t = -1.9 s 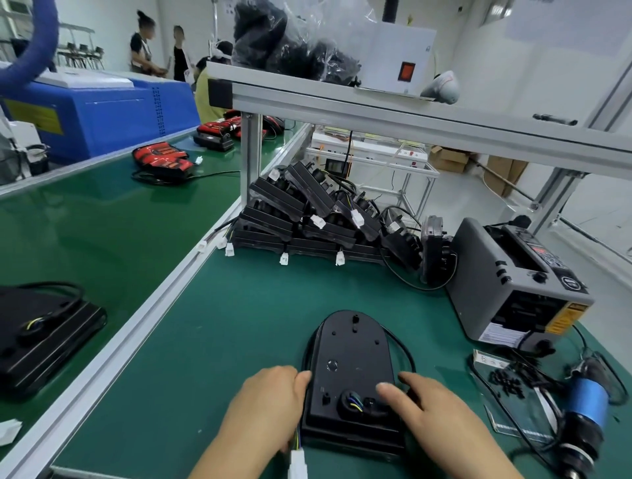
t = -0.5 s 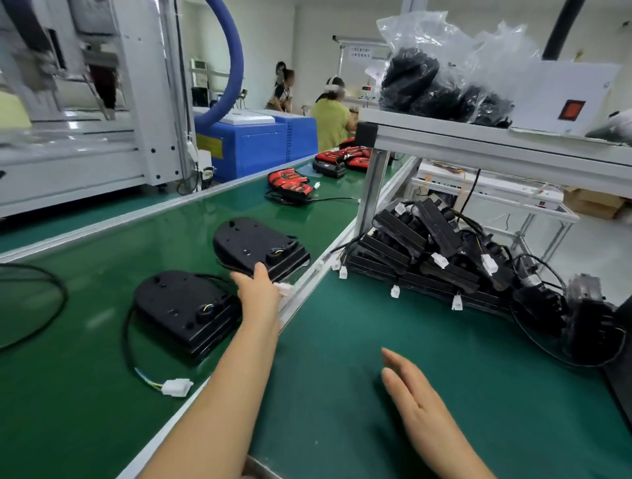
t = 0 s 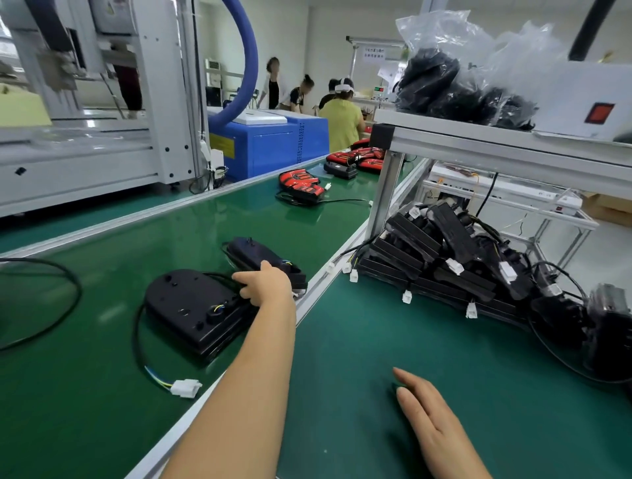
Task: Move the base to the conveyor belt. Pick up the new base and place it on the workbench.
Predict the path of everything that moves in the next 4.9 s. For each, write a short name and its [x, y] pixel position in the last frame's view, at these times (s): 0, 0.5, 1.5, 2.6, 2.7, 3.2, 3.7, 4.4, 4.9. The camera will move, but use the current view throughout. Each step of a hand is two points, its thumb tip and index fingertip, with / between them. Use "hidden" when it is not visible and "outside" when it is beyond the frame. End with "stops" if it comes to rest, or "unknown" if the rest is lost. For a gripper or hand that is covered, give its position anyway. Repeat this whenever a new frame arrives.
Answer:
black plastic base with cable: [262, 260] [251, 264] [287, 278] stops
black plastic base with cable: [454, 233] [454, 233] [454, 233] [449, 222] [448, 223] [510, 311] [500, 443] [494, 462] [497, 464]
left hand: [263, 264]/[243, 273] [254, 262]/[250, 276] [419, 289]/[431, 297] [461, 372]/[439, 377] [460, 373]/[440, 378] [433, 333]/[440, 348] [478, 417]/[510, 407] [459, 441]/[466, 400] [445, 409]/[451, 394]
right hand: [396, 393]/[388, 372] [399, 392]/[390, 375] [433, 420]/[430, 399] [447, 241]/[463, 205] [449, 241]/[462, 206] [529, 369]/[530, 305] outside/[491, 447] [522, 353]/[535, 337] [544, 319]/[532, 316]

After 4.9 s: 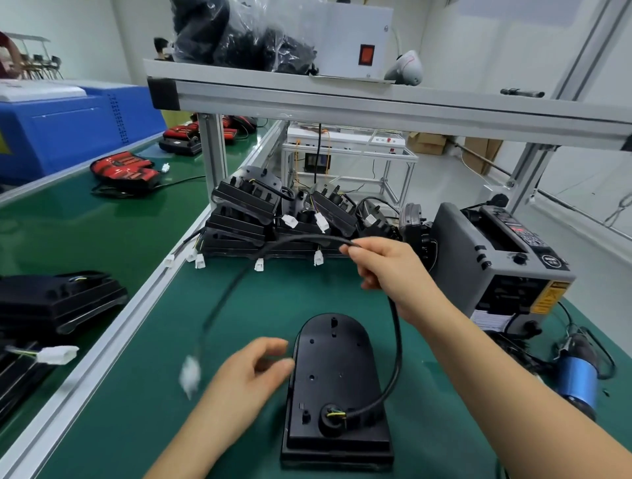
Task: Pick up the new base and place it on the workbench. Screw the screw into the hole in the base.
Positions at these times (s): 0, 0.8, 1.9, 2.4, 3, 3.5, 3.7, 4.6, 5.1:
small black cable clamp: hidden hidden hidden hidden [394, 355] [379, 364] [376, 366] [355, 417] [355, 413]
left hand: [290, 364]/[292, 347] [361, 441]/[365, 404] [354, 428]/[354, 421] [355, 430]/[353, 424] [375, 371]/[386, 357] [372, 364]/[371, 369] [370, 371]/[368, 374] [345, 423]/[345, 422] [349, 420]/[347, 421]
right hand: [349, 250]/[338, 251] [376, 404]/[379, 402] [498, 351]/[493, 346] [502, 341]/[502, 348] [399, 357]/[385, 356] [381, 370]/[370, 365] [376, 371]/[371, 368] [353, 429]/[354, 427] [358, 415]/[366, 405]

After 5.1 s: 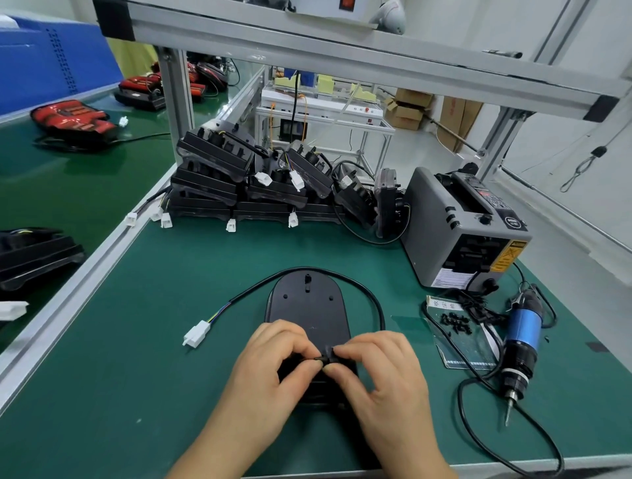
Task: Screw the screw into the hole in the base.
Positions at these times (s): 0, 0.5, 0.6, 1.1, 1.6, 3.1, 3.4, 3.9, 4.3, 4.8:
left hand: [321, 364]/[319, 365] [322, 342]/[333, 357] [321, 344]/[329, 355] [327, 348]/[323, 360] [327, 345]/[321, 359] [319, 334]/[316, 349] [318, 332]/[315, 347] [318, 330]/[315, 349] [320, 367]/[327, 359] [320, 377]/[314, 364]
right hand: [330, 358]/[337, 351] [330, 354]/[337, 354] [329, 353]/[335, 352] [328, 360]/[331, 358] [455, 330]/[453, 326] [319, 347]/[336, 353] [320, 349]/[329, 353] [316, 351]/[331, 357] [326, 353]/[338, 361] [319, 357]/[331, 359]

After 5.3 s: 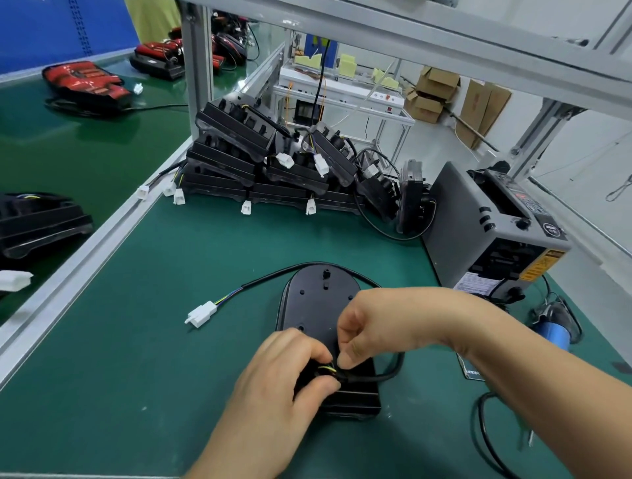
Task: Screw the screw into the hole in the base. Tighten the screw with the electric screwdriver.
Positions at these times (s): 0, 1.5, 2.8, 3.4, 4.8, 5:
blue and black electric screwdriver: [553, 336] [553, 336] [577, 353] [555, 241] [471, 237] [471, 235]
left hand: [338, 380]/[333, 367] [340, 381]/[343, 380] [348, 377]/[338, 385] [346, 378]/[333, 385] [345, 374]/[335, 377] [345, 374]/[336, 378]
right hand: [331, 363]/[343, 358] [339, 359]/[345, 358] [554, 319]/[558, 345] [591, 193]/[538, 205] [437, 189]/[445, 183] [431, 187]/[444, 182]

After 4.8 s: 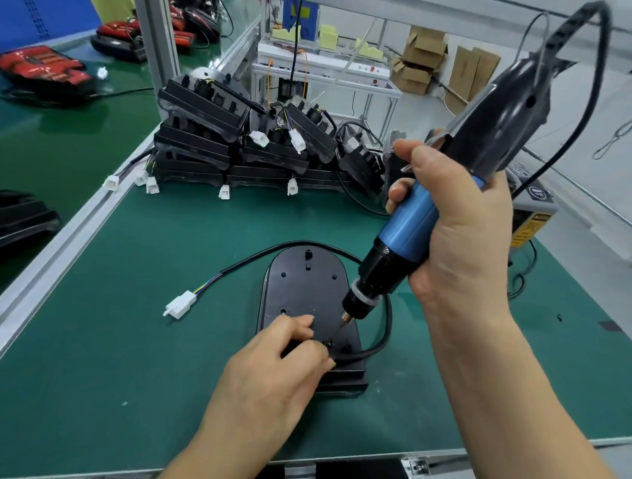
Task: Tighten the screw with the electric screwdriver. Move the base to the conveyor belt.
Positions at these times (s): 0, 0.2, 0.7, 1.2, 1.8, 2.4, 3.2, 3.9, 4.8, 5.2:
blue and black electric screwdriver: [434, 198] hidden hidden hidden hidden hidden [412, 203] [408, 200] outside [587, 319]
left hand: [327, 355]/[318, 358] [327, 354]/[319, 359] [327, 353]/[320, 357] [327, 353]/[317, 359] [326, 352]/[317, 359] [327, 352]/[318, 359] [328, 355]/[318, 360] [327, 355]/[317, 360] [329, 358]/[322, 363] [336, 361]/[329, 366]
right hand: [408, 153]/[419, 146] [401, 151]/[417, 145] [393, 153]/[426, 147] [402, 147]/[444, 142] [397, 154]/[437, 149] [403, 152]/[441, 151] [376, 152]/[416, 148] [356, 159]/[392, 148] [615, 215]/[602, 242] [541, 269]/[545, 297]

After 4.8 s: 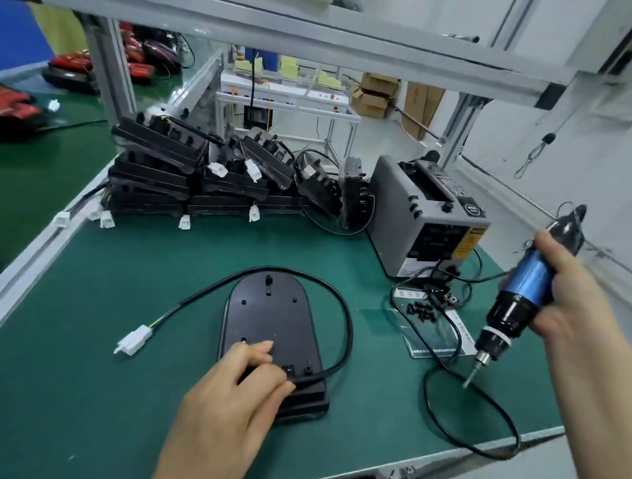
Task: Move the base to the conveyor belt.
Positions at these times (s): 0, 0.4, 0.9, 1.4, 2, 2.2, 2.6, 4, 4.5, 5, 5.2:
blue and black electric screwdriver: [528, 284] [498, 322] [485, 324] [474, 316] stops
small piece of black tape: hidden hidden hidden hidden hidden hidden hidden [442, 236] [384, 254] [245, 339] [243, 338]
left hand: [287, 382]/[282, 388] [293, 384]/[287, 390] [292, 384]/[288, 390] [291, 384]/[286, 388] [293, 381]/[286, 391] [292, 382]/[286, 393] [294, 382]/[285, 393] [278, 370]/[278, 374] [221, 322]/[223, 329] [228, 329]/[236, 305] [229, 328]/[238, 310]
right hand: [529, 228]/[523, 251] [484, 277]/[491, 302] [470, 280]/[493, 316] [473, 264]/[466, 263] [444, 239]/[449, 248] [444, 241]/[450, 244] [446, 241]/[451, 249] [440, 239]/[444, 248] [386, 253]/[388, 255] [245, 337]/[253, 343] [239, 336]/[246, 346]

